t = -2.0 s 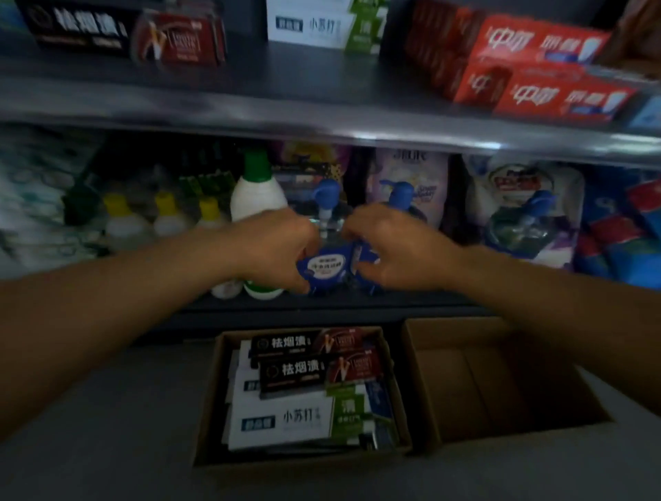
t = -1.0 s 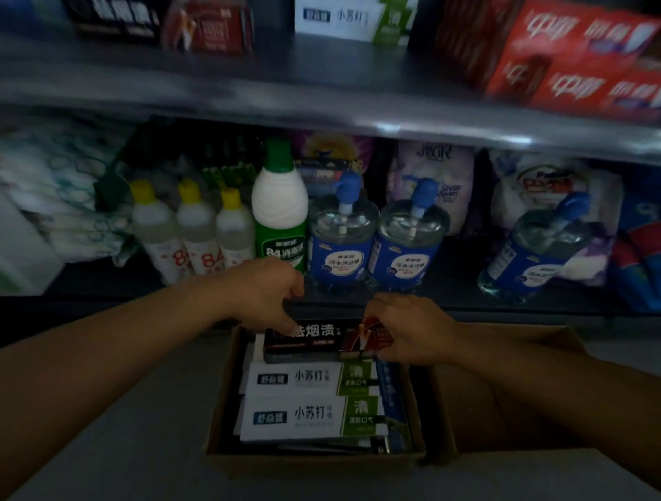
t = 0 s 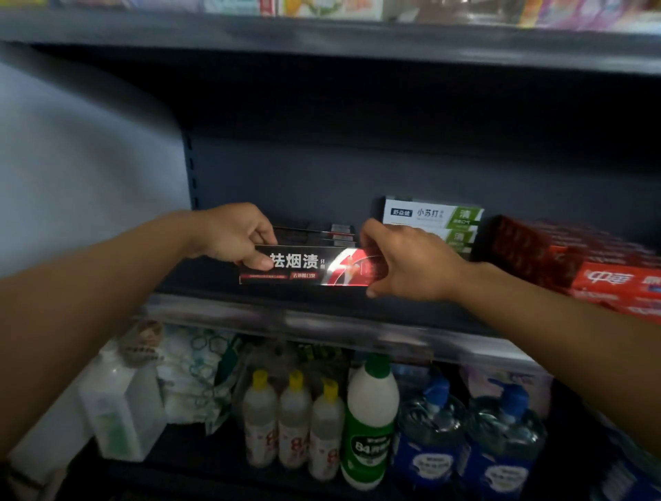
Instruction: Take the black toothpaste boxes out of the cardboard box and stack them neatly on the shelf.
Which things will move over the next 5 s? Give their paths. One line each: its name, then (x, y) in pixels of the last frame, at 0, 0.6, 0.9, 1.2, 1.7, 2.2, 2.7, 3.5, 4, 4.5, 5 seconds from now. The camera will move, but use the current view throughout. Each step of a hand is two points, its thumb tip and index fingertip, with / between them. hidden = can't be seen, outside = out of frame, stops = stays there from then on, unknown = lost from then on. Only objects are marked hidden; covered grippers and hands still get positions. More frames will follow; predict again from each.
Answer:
black toothpaste box: (310, 264) (289, 274) (292, 271) (294, 269) (300, 265) stops
black toothpaste box: outside outside outside outside outside outside outside outside (393, 404) (292, 273) (281, 273)
left hand: (268, 267)/(277, 257) (254, 275)/(263, 251) (253, 268)/(261, 244) (254, 268)/(263, 244) (289, 268)/(296, 234) (397, 454)/(397, 415) outside outside/(376, 490) (346, 380)/(349, 329) (243, 274)/(257, 259) (241, 271)/(255, 247)
right hand: (365, 296)/(366, 246) (336, 288)/(334, 261) (338, 281)/(336, 255) (340, 279)/(337, 253) (350, 275)/(346, 243) (449, 450)/(439, 409) outside outside (451, 432)/(441, 381) (352, 306)/(351, 249) (331, 290)/(331, 259)

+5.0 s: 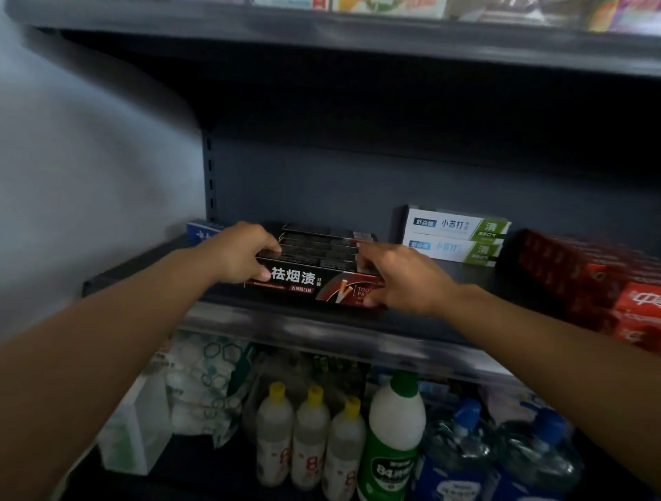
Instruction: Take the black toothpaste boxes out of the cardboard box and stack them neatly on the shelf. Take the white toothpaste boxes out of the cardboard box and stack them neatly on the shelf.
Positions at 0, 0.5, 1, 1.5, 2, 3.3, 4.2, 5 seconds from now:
black toothpaste box: (313, 283) (322, 292) (320, 290) (328, 290) stops
white and green toothpaste box: outside outside outside outside outside outside outside (541, 314)
left hand: (266, 279)/(281, 254) (277, 289)/(288, 262) (273, 286)/(283, 262) (341, 291)/(350, 260) (492, 482)/(488, 438) outside outside/(446, 483) (485, 305)/(477, 288)
right hand: (363, 302)/(363, 269) (367, 305)/(364, 271) (367, 307)/(365, 273) (403, 305)/(400, 267) (552, 477)/(533, 432) outside outside (600, 340)/(584, 284)

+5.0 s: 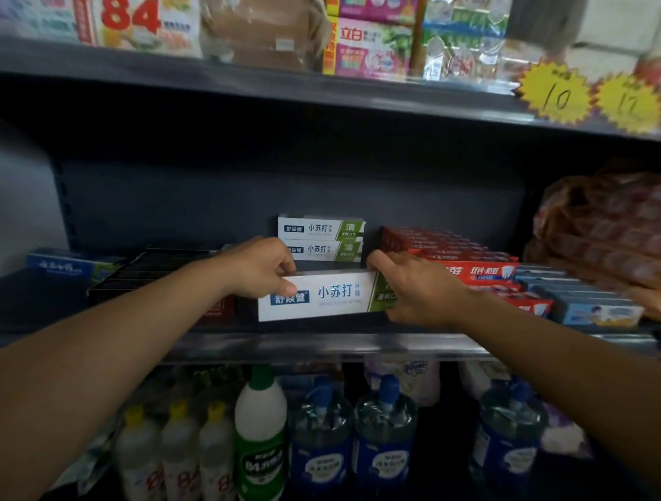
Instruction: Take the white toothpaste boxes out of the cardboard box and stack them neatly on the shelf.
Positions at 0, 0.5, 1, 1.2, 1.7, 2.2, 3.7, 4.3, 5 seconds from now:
white and green toothpaste box: (328, 293) (330, 296) (323, 288) (323, 281) (321, 264) (322, 257) (323, 251) stops
left hand: (295, 293)/(296, 280) (298, 298)/(298, 283) (281, 284)/(282, 273) (275, 272)/(280, 267) (281, 263)/(286, 257) (286, 261)/(292, 253) (305, 263)/(308, 254) (319, 469)/(326, 438) outside
right hand: (383, 307)/(368, 265) (372, 307)/(355, 265) (367, 293)/(352, 258) (366, 283)/(348, 252) (359, 266)/(346, 247) (361, 262)/(346, 241) (356, 260)/(339, 245) (379, 466)/(361, 436) outside

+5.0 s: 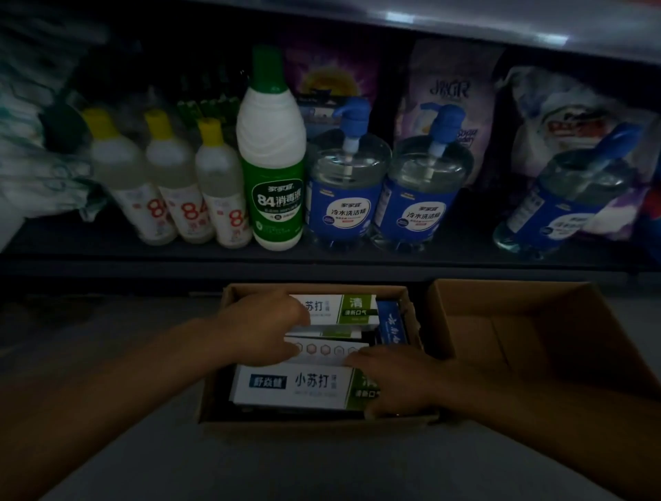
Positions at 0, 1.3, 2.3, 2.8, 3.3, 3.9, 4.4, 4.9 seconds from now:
white and green toothpaste box: (307, 385) hidden outside outside outside outside stops
left hand: (300, 347)/(309, 331) outside outside outside outside outside outside outside
right hand: (360, 409)/(336, 357) outside outside outside outside outside outside outside

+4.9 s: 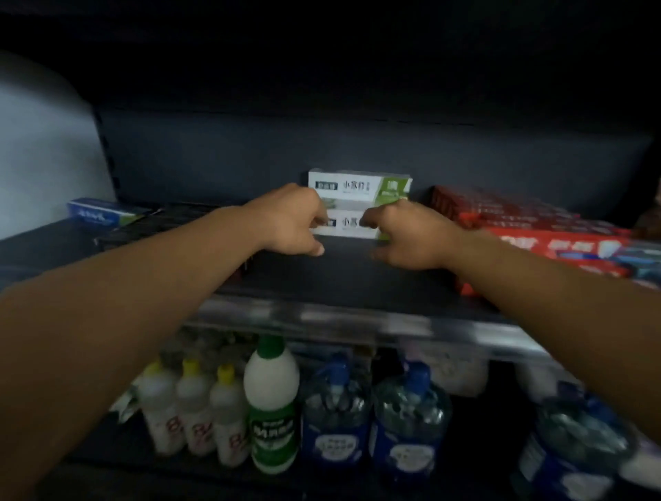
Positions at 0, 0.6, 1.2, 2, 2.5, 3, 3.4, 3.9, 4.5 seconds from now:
white and green toothpaste box: hidden outside outside outside (293, 420) (350, 260) (360, 264) (358, 244) (356, 232)
left hand: (324, 248)/(325, 215) outside outside outside/(264, 483) (231, 428)/(246, 406) (292, 265)/(298, 246) (317, 267)/(319, 249) (313, 243)/(310, 229) (311, 225)/(311, 215)
right hand: (372, 249)/(362, 222) outside outside outside (406, 463)/(389, 388) (428, 273)/(417, 220) (420, 268)/(412, 241) (413, 240)/(409, 223) (404, 227)/(402, 215)

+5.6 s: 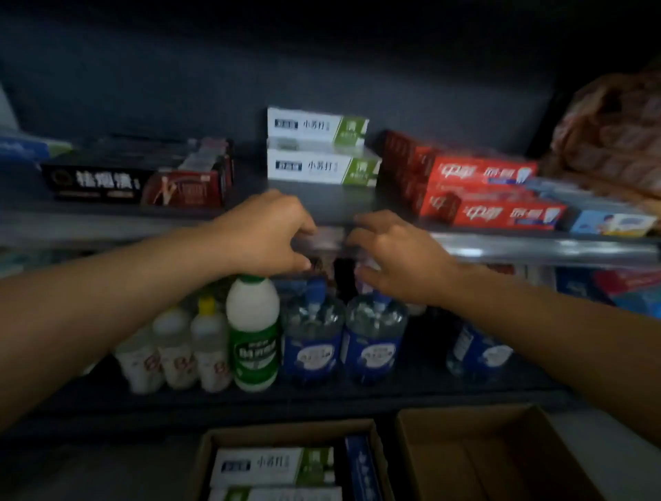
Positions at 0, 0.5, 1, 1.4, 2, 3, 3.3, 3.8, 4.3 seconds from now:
white and green toothpaste box: outside outside outside outside (288, 425) (334, 163) (337, 180) (329, 177) (316, 167)
left hand: (310, 264)/(311, 236) (277, 466)/(279, 455) outside/(271, 488) outside/(261, 489) (269, 404)/(246, 392) (274, 169)/(277, 155) (289, 184)/(289, 165) (280, 179)/(282, 154) (272, 169)/(270, 159)
right hand: (361, 261)/(354, 238) (320, 469)/(304, 439) outside outside (351, 432)/(345, 381) (394, 186)/(384, 149) (386, 191)/(377, 163) (372, 189)/(365, 165) (357, 176)/(350, 157)

